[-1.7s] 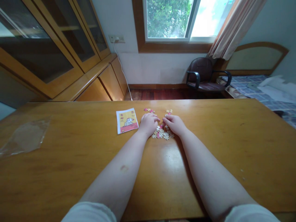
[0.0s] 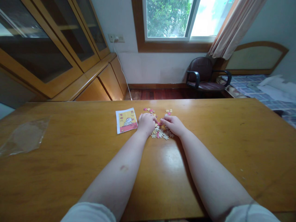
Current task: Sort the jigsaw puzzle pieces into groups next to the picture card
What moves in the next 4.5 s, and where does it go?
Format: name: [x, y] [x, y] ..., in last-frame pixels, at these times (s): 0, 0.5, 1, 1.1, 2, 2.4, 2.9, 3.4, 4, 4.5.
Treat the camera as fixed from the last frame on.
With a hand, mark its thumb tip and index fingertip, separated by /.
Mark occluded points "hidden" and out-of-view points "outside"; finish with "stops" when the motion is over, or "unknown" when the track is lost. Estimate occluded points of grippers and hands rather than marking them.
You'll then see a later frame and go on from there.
pink and white jigsaw piece: [160, 124] [162, 119] [166, 116] [166, 115] hidden hidden hidden hidden hidden hidden
right hand: [161, 120]/[161, 125] [165, 115]/[164, 121] [167, 114]/[165, 119] [167, 113]/[166, 120] [165, 122]/[163, 119] [164, 123]/[162, 121] [160, 129]/[158, 127] [168, 119]/[166, 119] [160, 127]/[157, 124] [161, 126]/[158, 124]

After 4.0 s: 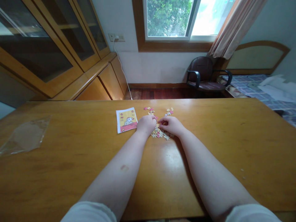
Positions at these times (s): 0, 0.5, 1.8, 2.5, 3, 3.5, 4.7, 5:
left hand: [154, 120]/[156, 122] [155, 121]/[159, 121] [155, 118]/[158, 119] [155, 118]/[158, 119] [155, 118]/[158, 119] [155, 119]/[159, 119] [157, 122]/[162, 121] [156, 121]/[161, 119]
right hand: [160, 127]/[158, 124] [161, 126]/[159, 124] [162, 122]/[160, 120] [165, 119]/[162, 119] [168, 117]/[175, 109] [163, 122]/[163, 120] [161, 128]/[163, 128] [162, 135]/[159, 129]

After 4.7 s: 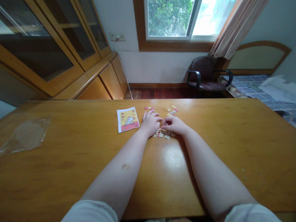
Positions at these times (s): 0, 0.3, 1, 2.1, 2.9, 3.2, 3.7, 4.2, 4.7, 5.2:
yellow jigsaw piece: hidden [160, 129] [162, 120] [161, 118] [161, 118] [161, 115] [158, 113] stops
left hand: [158, 122]/[163, 121] [157, 121]/[161, 119] [159, 118]/[162, 118] [158, 114]/[158, 115] [150, 116]/[153, 114] [157, 121]/[162, 119] [159, 122]/[162, 117] [170, 133]/[171, 130] [163, 120]/[165, 121] [153, 118]/[155, 118]
right hand: [162, 128]/[164, 127] [163, 134]/[159, 128] [162, 121]/[163, 123] [167, 116]/[166, 117] [165, 121]/[164, 123] [166, 120]/[162, 120] [168, 117]/[166, 116] [172, 112]/[171, 113] [174, 110]/[173, 111] [174, 110]/[173, 112]

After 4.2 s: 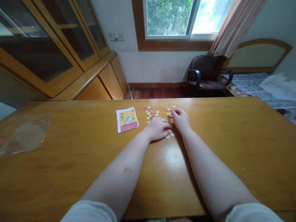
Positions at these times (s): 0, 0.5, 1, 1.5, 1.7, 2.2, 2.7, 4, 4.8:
left hand: [170, 132]/[171, 130] [163, 120]/[164, 120] [153, 118]/[155, 117] [170, 132]/[171, 130] [170, 133]/[171, 132] [153, 115]/[152, 118] [154, 119]/[154, 120] [179, 142]/[170, 127] [149, 128]/[151, 125]
right hand: [172, 111]/[171, 112] [174, 109]/[173, 111] [173, 109]/[173, 111] [173, 109]/[173, 111] [173, 109]/[173, 111] [173, 110]/[173, 111] [173, 109]/[172, 111] [169, 112]/[167, 114] [164, 117]/[162, 120]

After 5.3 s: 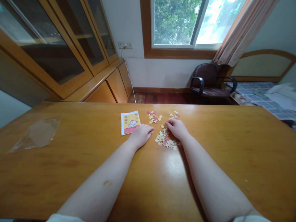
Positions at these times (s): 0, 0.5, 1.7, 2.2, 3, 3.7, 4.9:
left hand: [152, 131]/[154, 131] [150, 128]/[152, 128] [160, 139]/[161, 132] [159, 138]/[161, 131] [156, 133]/[156, 134] [149, 128]/[149, 129] [150, 129]/[152, 130]
right hand: [167, 123]/[166, 126] [166, 123]/[165, 126] [166, 123]/[165, 126] [163, 130]/[161, 126] [163, 133]/[161, 128] [165, 125]/[165, 123] [168, 126]/[163, 125]

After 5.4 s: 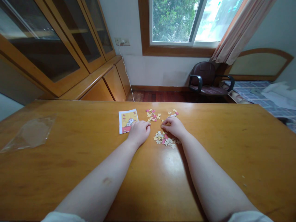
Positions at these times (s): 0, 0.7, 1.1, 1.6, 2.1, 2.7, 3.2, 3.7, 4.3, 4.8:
pale yellow jigsaw piece: [162, 120] [162, 120] [162, 120] [162, 120] [162, 120] [162, 120] [163, 119] [166, 116] [168, 115] [169, 114]
pale yellow jigsaw piece: [162, 127] [165, 120] [165, 120] [165, 120] [165, 120] [165, 120] hidden hidden hidden hidden
left hand: [149, 126]/[150, 126] [154, 131]/[157, 131] [155, 133]/[160, 132] [153, 132]/[158, 128] [153, 129]/[152, 130] [152, 129]/[153, 129] [151, 128]/[153, 128] [151, 127]/[153, 127] [156, 134]/[159, 133] [155, 131]/[157, 131]
right hand: [163, 126]/[163, 126] [166, 128]/[167, 126] [164, 127]/[165, 126] [163, 132]/[163, 128] [164, 127]/[164, 126] [165, 126]/[164, 126] [163, 125]/[162, 120] [163, 126]/[161, 121] [170, 119]/[174, 111] [163, 125]/[161, 126]

